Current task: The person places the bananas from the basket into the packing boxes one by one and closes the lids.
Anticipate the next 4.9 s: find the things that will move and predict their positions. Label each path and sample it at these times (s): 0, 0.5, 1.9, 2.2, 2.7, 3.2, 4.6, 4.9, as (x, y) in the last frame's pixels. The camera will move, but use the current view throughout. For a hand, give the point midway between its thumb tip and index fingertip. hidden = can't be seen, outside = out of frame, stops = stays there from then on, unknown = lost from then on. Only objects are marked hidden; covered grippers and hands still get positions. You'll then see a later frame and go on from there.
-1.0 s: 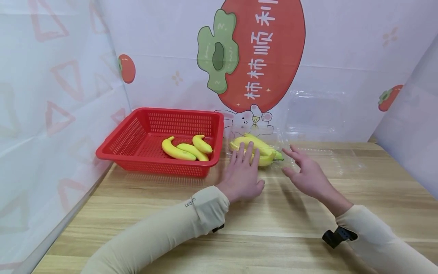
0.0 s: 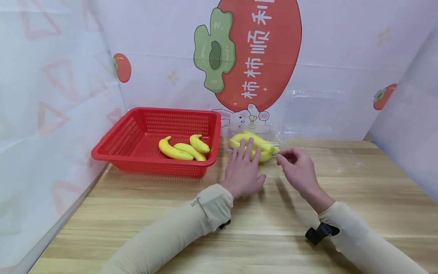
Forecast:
left hand: (264, 162) (268, 155) (237, 152) (236, 151) (237, 151) (245, 154) (259, 149) (257, 149)
right hand: (277, 155) (279, 155) (282, 155) (282, 156) (282, 155) (289, 153) (275, 149) (268, 149)

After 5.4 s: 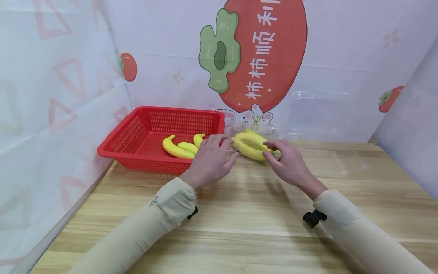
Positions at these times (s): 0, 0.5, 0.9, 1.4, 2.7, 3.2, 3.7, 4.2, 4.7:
left hand: (235, 150) (201, 147) (164, 141) (130, 136) (119, 137) stops
right hand: (265, 149) (261, 148) (254, 149) (247, 140) (217, 120) (199, 122) (189, 123) (188, 130) (187, 139)

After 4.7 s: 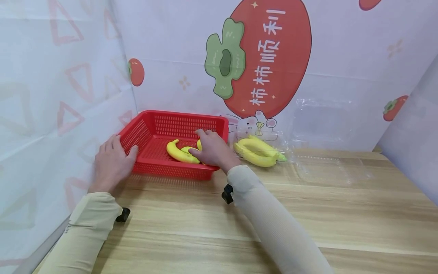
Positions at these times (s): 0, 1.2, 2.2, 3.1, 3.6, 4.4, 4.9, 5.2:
yellow banana: (200, 145) hidden (203, 133) (203, 131) (205, 133) (211, 138) stops
right hand: (192, 143) (199, 156) (203, 132) (207, 129) (211, 133) (213, 137) (213, 139) (215, 140)

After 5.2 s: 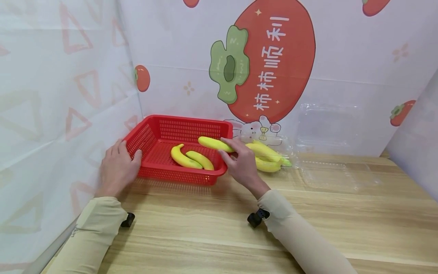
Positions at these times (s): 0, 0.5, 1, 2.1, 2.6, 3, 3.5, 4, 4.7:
yellow banana: (218, 145) (229, 138) (243, 135) (285, 127) (312, 125) (324, 123) (328, 124) (330, 130) (325, 146)
right hand: (219, 145) (233, 139) (249, 136) (293, 128) (321, 126) (334, 124) (340, 124) (339, 130) (332, 147)

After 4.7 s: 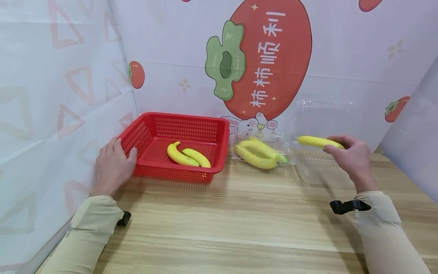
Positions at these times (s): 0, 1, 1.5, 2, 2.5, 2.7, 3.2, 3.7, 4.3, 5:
yellow banana: (321, 142) (318, 154) (316, 156) (308, 159) (302, 163) (301, 166) (303, 168) stops
clear plastic clamshell box: (325, 149) (325, 149) (322, 144) (315, 143) stops
right hand: (328, 143) (323, 153) (320, 155) (312, 159) (307, 167) (306, 167) (305, 166) (308, 157) (312, 149) (312, 143)

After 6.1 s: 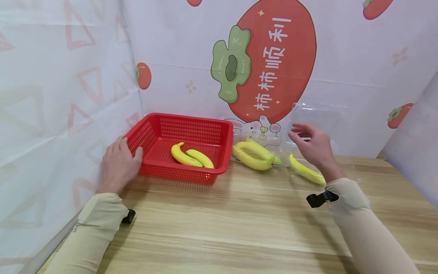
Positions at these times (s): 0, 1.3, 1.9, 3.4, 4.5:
right hand: (292, 129) (237, 118) (216, 121) (197, 141) (200, 166)

